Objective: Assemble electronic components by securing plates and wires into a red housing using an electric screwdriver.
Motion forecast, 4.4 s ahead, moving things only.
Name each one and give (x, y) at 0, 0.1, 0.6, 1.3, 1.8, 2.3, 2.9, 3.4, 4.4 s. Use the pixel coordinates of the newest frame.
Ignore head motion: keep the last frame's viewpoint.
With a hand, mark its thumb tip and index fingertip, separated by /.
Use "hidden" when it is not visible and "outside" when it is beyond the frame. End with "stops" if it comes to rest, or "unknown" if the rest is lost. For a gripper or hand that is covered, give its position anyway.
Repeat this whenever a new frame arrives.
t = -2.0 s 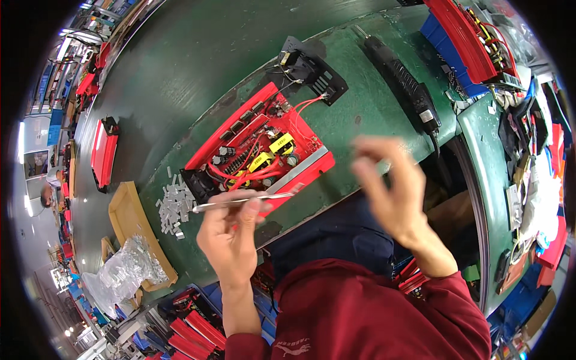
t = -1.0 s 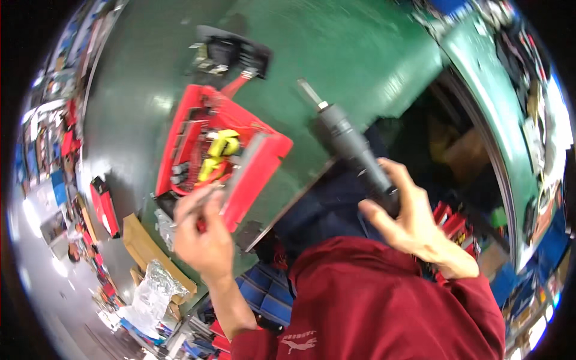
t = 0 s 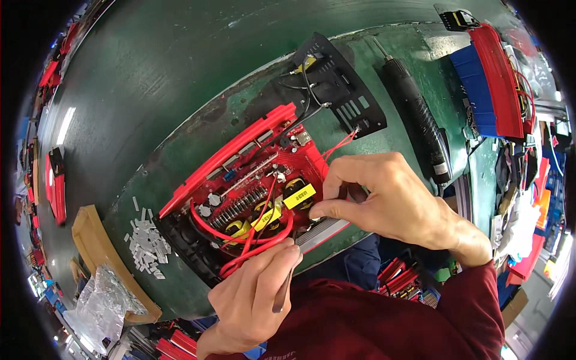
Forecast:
black electric screwdriver: (419, 115) (419, 115) (419, 115) (419, 115) (419, 115) (419, 115) (419, 115) (412, 127) (323, 272)
red housing with circuit board and wired end panel: (256, 198) (255, 197) (250, 202) (249, 207) (249, 209) (242, 214) (258, 196) stops
metal tweezers: (284, 283) (279, 294) (257, 307) (245, 312) (238, 313) (232, 333) (262, 294) (282, 246) (232, 239)
small metal plate: hidden hidden (284, 256) (264, 271) (255, 280) (251, 292) hidden hidden hidden
left hand: (288, 257)/(288, 246) (287, 263)/(286, 255) (262, 287)/(250, 290) (250, 304)/(234, 306) (237, 310)/(223, 311) (239, 318)/(225, 322) (273, 274)/(263, 277) (288, 238)/(289, 235) (257, 224)/(244, 210)
right hand: (320, 215)/(331, 196) (326, 219)/(331, 198) (350, 236)/(335, 219) (332, 229)/(317, 219) (336, 241)/(318, 229) (293, 254)/(284, 246) (397, 211)/(404, 186) (417, 180)/(442, 148) (328, 302)/(332, 270)

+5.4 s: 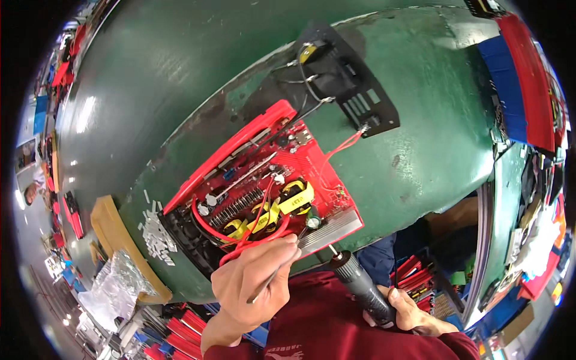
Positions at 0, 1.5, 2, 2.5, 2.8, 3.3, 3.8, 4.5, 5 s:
black electric screwdriver: (362, 286) (349, 287) (348, 289) (348, 287) (352, 288) (351, 287) (353, 284) (397, 253) (405, 232)
red housing with circuit board and wired end panel: (261, 193) (263, 195) (261, 195) (263, 195) (264, 195) (267, 193) (258, 190) (252, 185) (246, 184)
metal tweezers: (274, 272) (278, 268) (281, 274) (284, 274) (285, 274) (290, 277) (280, 270) (275, 262) (270, 263)
left hand: (289, 250)/(284, 245) (285, 252)/(280, 232) (293, 246)/(277, 231) (293, 244)/(280, 231) (290, 248)/(278, 231) (293, 250)/(285, 234) (288, 242)/(278, 225) (287, 236)/(274, 223) (282, 235)/(270, 222)
right hand: (390, 289)/(355, 299) (346, 317)/(338, 305) (349, 319)/(336, 315) (347, 316)/(339, 298) (364, 302)/(339, 300) (368, 288)/(331, 298) (347, 319)/(338, 299) (386, 287)/(374, 268) (392, 275)/(385, 240)

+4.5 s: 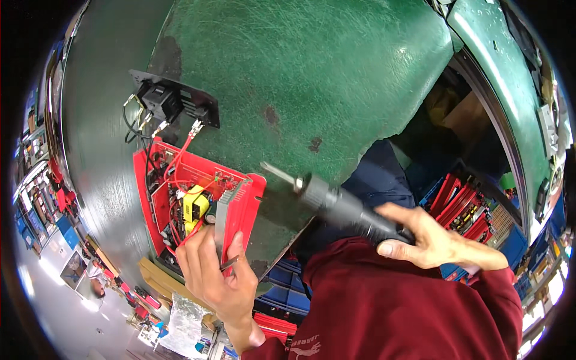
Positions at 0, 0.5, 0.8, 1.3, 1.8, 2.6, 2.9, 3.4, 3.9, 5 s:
black electric screwdriver: (351, 212) (332, 189) (334, 198) (320, 248) (317, 245) (331, 258) (351, 221) (267, 11) stops
metal tweezers: (229, 263) (226, 265) (225, 264) (213, 262) (216, 263) (227, 265) (213, 279) (202, 292) (222, 297) (205, 283)
small metal plate: hidden hidden hidden hidden hidden hidden hidden hidden (226, 279) (234, 263)
left hand: (232, 235)/(212, 231) (229, 236)/(210, 232) (229, 236)/(211, 230) (224, 230)/(204, 232) (225, 230)/(207, 230) (232, 232)/(213, 231) (217, 250)/(200, 244) (200, 279)/(195, 278) (221, 284)/(216, 285) (205, 288)/(203, 272)
right hand: (374, 249)/(362, 226) (366, 237)/(351, 193) (366, 235)/(354, 194) (338, 277)/(333, 241) (335, 270)/(329, 235) (349, 234)/(323, 271) (394, 223)/(367, 222) (270, 199)/(222, 202) (259, 294)/(229, 293) (241, 258)/(224, 250)

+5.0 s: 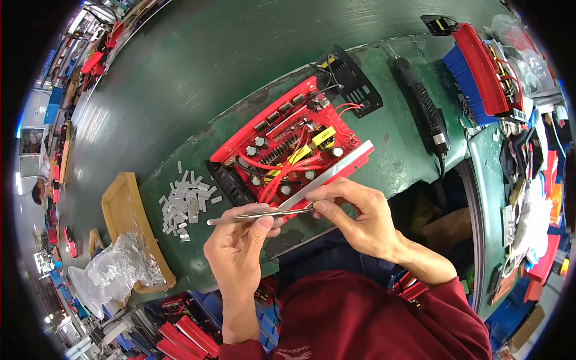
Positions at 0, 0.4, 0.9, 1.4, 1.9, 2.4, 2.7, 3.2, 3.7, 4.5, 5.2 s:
black electric screwdriver: (424, 103) (424, 103) (417, 153) (327, 257) (324, 257) (335, 261) (349, 265) (342, 265) (332, 263) (343, 266) (344, 266)
metal tweezers: (259, 215) (258, 221) (237, 226) (225, 214) (225, 211) (252, 230) (258, 237) (261, 241) (180, 256) (297, 232) (296, 237)
left hand: (263, 217)/(258, 207) (264, 221)/(259, 212) (245, 219)/(241, 214) (240, 205)/(234, 199) (242, 202)/(237, 198) (265, 219)/(260, 213) (269, 222)/(263, 213) (274, 225)/(269, 219) (202, 236)/(203, 228) (281, 233)/(280, 210) (283, 231)/(278, 212)
right hand: (317, 208)/(307, 195) (324, 211)/(318, 194) (417, 198)/(435, 166) (336, 287)/(339, 260) (345, 262)/(323, 270) (359, 270)/(341, 274) (377, 259)/(345, 290) (375, 269)/(338, 287) (345, 300)/(337, 290) (368, 275)/(347, 274) (370, 268)/(344, 285)

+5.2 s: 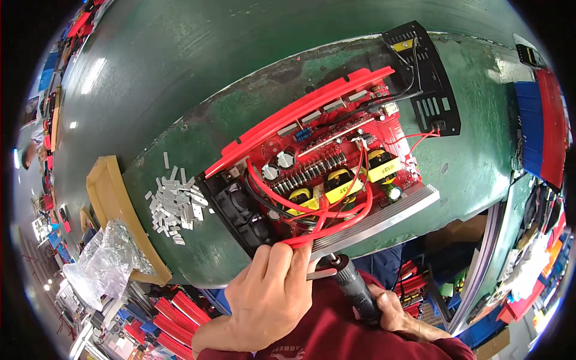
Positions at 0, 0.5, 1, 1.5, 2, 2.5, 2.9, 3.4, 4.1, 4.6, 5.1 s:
black electric screwdriver: (356, 289) (355, 285) (504, 121) (504, 121) (504, 121) (504, 121) (504, 121) (504, 121) (421, 242) (345, 267) (362, 276)
metal tweezers: (317, 274) (309, 264) (305, 273) (312, 282) (229, 305) (201, 280) (246, 272) (258, 262) (259, 237) (252, 237) (251, 238)
small metal plate: hidden hidden hidden hidden hidden (209, 256) (312, 264) (318, 238) hidden hidden hidden
left hand: (302, 261)/(299, 242) (305, 258)/(304, 236) (309, 252)/(302, 241) (309, 254)/(306, 245) (215, 304)/(242, 272) (207, 281)/(199, 265) (251, 276)/(246, 256) (269, 258)/(262, 251) (285, 217)/(276, 208) (278, 218)/(265, 206) (273, 223)/(266, 217)
right hand: (382, 295)/(349, 295) (379, 284)/(341, 293) (387, 214)/(414, 192) (366, 205)/(399, 179) (231, 227)/(221, 226) (222, 262)/(206, 254) (329, 263)/(311, 253) (492, 180)/(511, 165) (398, 282)/(416, 249) (346, 297)/(358, 267) (388, 267)/(345, 289)

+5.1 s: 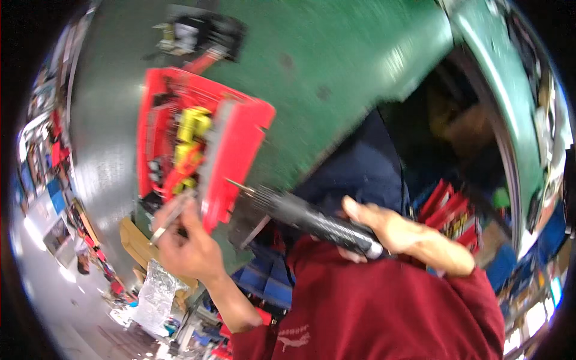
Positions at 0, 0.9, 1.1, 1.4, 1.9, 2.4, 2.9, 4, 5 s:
black electric screwdriver: (315, 220) (336, 217) (327, 216) (330, 219) (326, 220) (332, 219) (324, 220) (328, 224) (363, 192)
red housing with circuit board and wired end panel: (198, 144) (198, 144) (198, 144) (198, 144) (198, 144) (198, 144) (196, 150) (203, 148) (179, 143)
metal tweezers: (171, 219) (205, 230) (202, 235) (206, 232) (203, 232) (155, 262) (240, 211) (240, 218) (171, 207)
left hand: (183, 203)/(178, 201) (221, 203)/(197, 199) (219, 206)/(194, 204) (222, 206)/(197, 202) (219, 204)/(196, 203) (174, 243)/(158, 236) (238, 204)/(218, 179) (240, 204)/(220, 178) (163, 165)/(158, 159)
right hand: (344, 200)/(320, 240) (386, 194)/(360, 238) (382, 198)/(360, 243) (358, 256)/(369, 239) (377, 210)/(360, 236) (361, 253)/(358, 240) (368, 240)/(339, 249) (365, 242)/(342, 243) (394, 195)/(372, 208)

